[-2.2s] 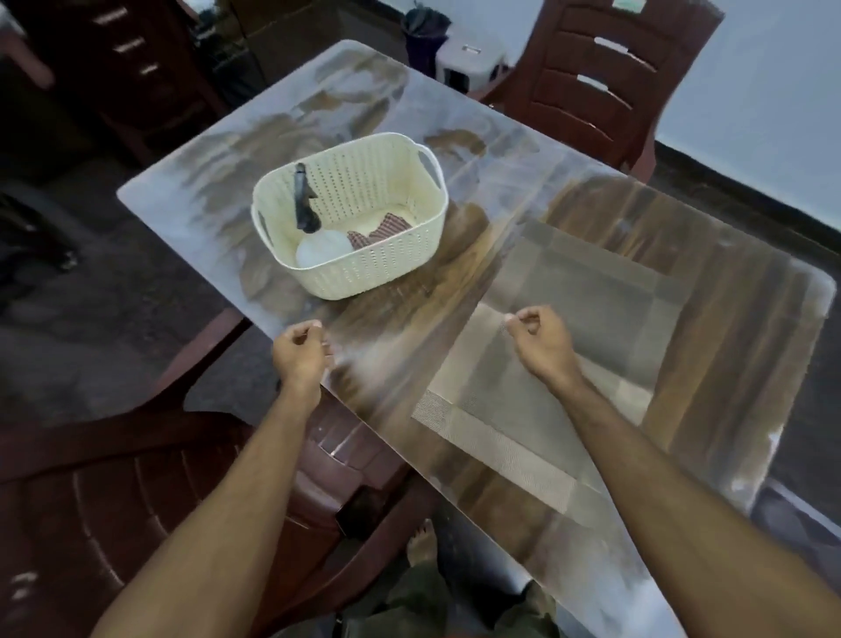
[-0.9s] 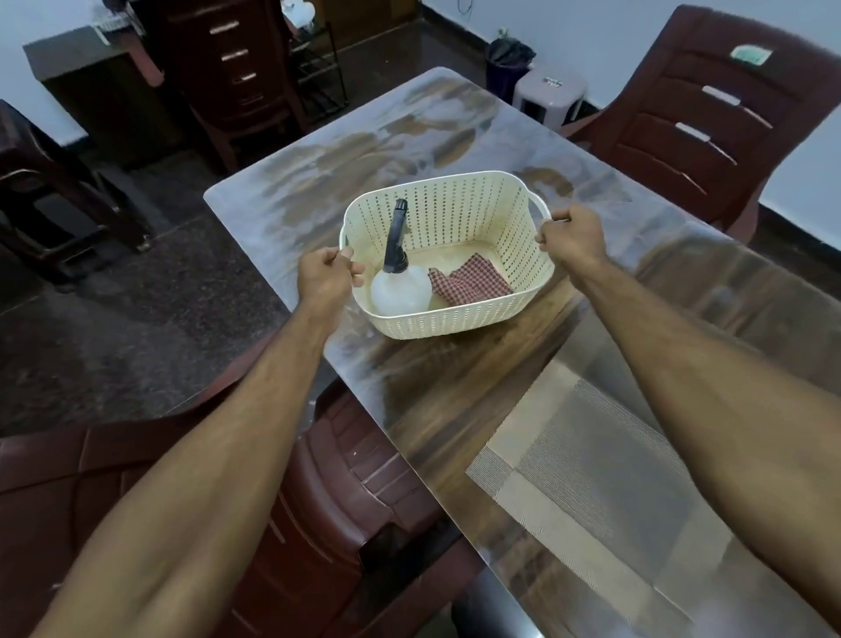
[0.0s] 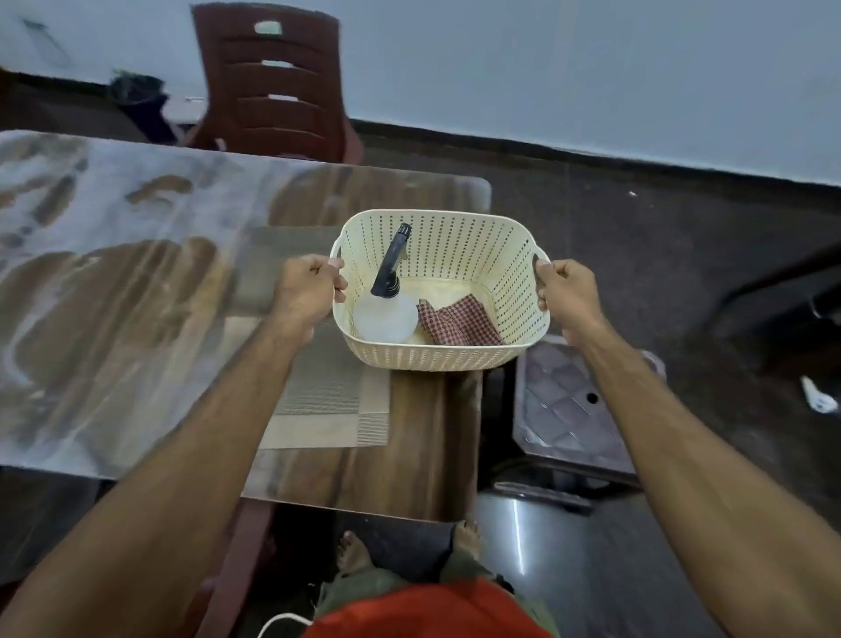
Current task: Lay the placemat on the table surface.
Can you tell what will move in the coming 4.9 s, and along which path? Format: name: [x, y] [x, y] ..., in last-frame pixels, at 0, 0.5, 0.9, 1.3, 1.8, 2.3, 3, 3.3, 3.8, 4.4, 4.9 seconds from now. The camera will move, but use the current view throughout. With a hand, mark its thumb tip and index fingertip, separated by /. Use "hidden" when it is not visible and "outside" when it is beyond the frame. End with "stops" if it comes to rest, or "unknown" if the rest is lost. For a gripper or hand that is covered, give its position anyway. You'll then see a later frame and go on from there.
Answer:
cream plastic basket with spray bottle and cloth: [440, 289] [589, 327] [575, 384] [569, 395] [570, 392] [605, 380] stops
beige woven placemat: [313, 353] [313, 353] [313, 353] [313, 353] [313, 353] [313, 353] [313, 353] [313, 353] [300, 325] [258, 338] [242, 322]
left hand: [333, 264]/[344, 266] [526, 291]/[531, 293] [531, 355]/[531, 351] [533, 370]/[531, 363] [533, 351]/[525, 346] [425, 340]/[421, 334] [232, 405]/[208, 397] [212, 418]/[195, 411] [179, 390]/[191, 396] [150, 398]/[152, 406] [126, 392]/[124, 392]
right hand: [542, 262]/[537, 275] [725, 321]/[721, 332] [687, 380]/[682, 383] [677, 392]/[672, 391] [667, 366]/[673, 362] [483, 315]/[483, 309] [331, 383]/[335, 355] [319, 387]/[329, 353] [296, 390]/[318, 354] [229, 376]/[232, 368] [305, 331]/[318, 320]

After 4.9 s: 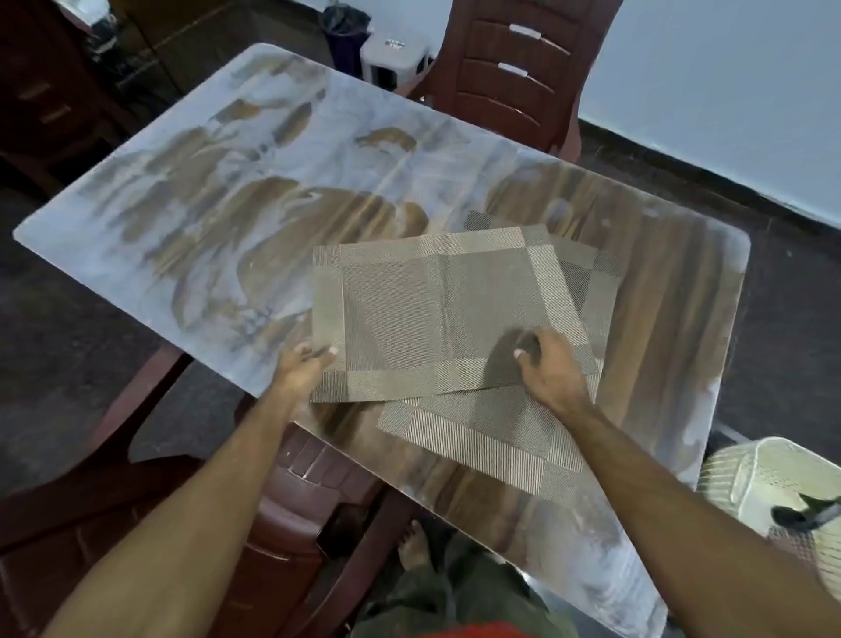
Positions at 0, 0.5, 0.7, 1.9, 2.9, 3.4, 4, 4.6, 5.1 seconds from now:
beige woven placemat: [447, 313] [434, 305] [431, 295] [434, 186] [434, 177] stops
left hand: [336, 348]/[331, 346] [306, 320]/[300, 317] [316, 317]/[309, 307] [360, 201]/[356, 203] stops
right hand: [516, 352]/[527, 341] [547, 337]/[554, 337] [548, 324]/[555, 322] [518, 230]/[517, 242] [513, 233]/[518, 242] stops

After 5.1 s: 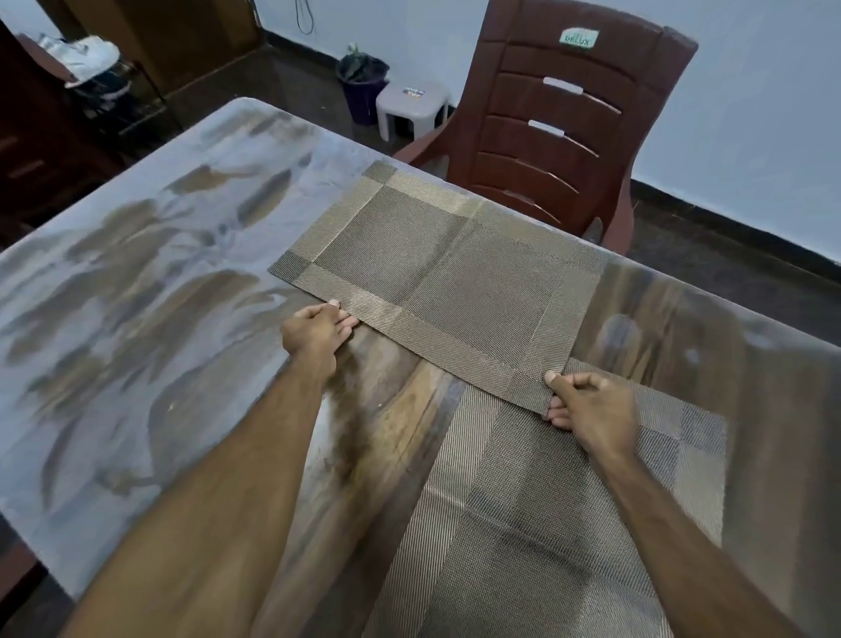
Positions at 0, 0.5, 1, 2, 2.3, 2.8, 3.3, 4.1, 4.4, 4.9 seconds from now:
beige woven placemat: [552, 533] [552, 533] [548, 584] [511, 610] [480, 628] [391, 583] [347, 489] [331, 479] [332, 479] [343, 482]
left hand: [335, 302]/[336, 308] [346, 403]/[347, 407] outside outside outside outside [42, 509]/[47, 468] [142, 608]/[145, 499] [134, 614]/[141, 501] [56, 605]/[95, 497]
right hand: [550, 373]/[555, 383] [604, 430]/[607, 430] [661, 617]/[685, 576] outside outside outside outside outside outside outside

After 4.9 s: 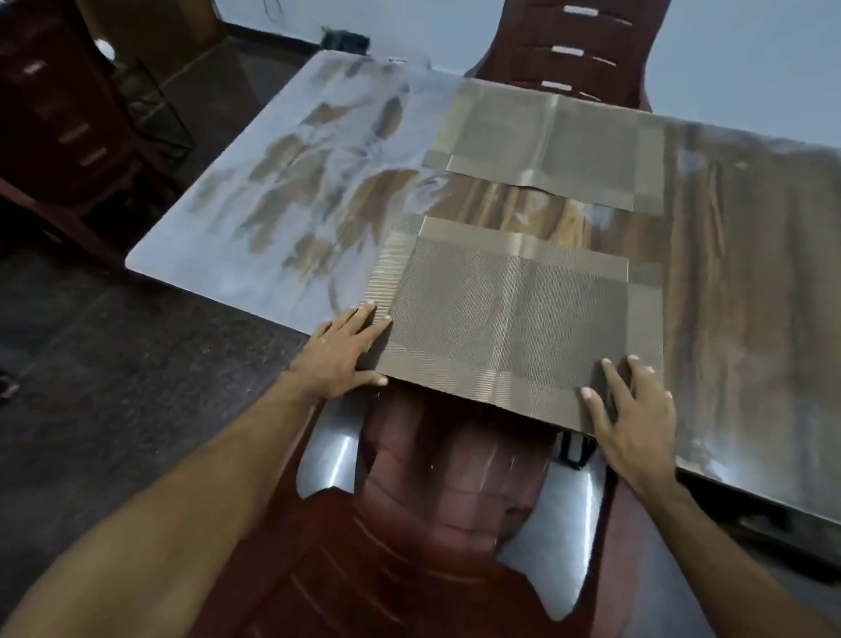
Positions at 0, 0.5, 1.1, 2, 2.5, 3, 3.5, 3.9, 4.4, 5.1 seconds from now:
left hand: [390, 379]/[386, 312] [382, 366]/[377, 299] [373, 358]/[373, 301] [371, 355]/[375, 297] [370, 355]/[377, 298] [368, 354]/[375, 297] [369, 355]/[374, 298] [373, 349]/[372, 297] [373, 347]/[371, 295] [433, 338]/[415, 286]
right hand: [588, 390]/[607, 367] [577, 389]/[605, 355] [573, 397]/[602, 365] [577, 404]/[610, 374] [578, 406]/[610, 374] [576, 409]/[610, 371] [578, 409]/[612, 372] [581, 407]/[613, 372] [581, 405]/[612, 372] [685, 428]/[719, 390]

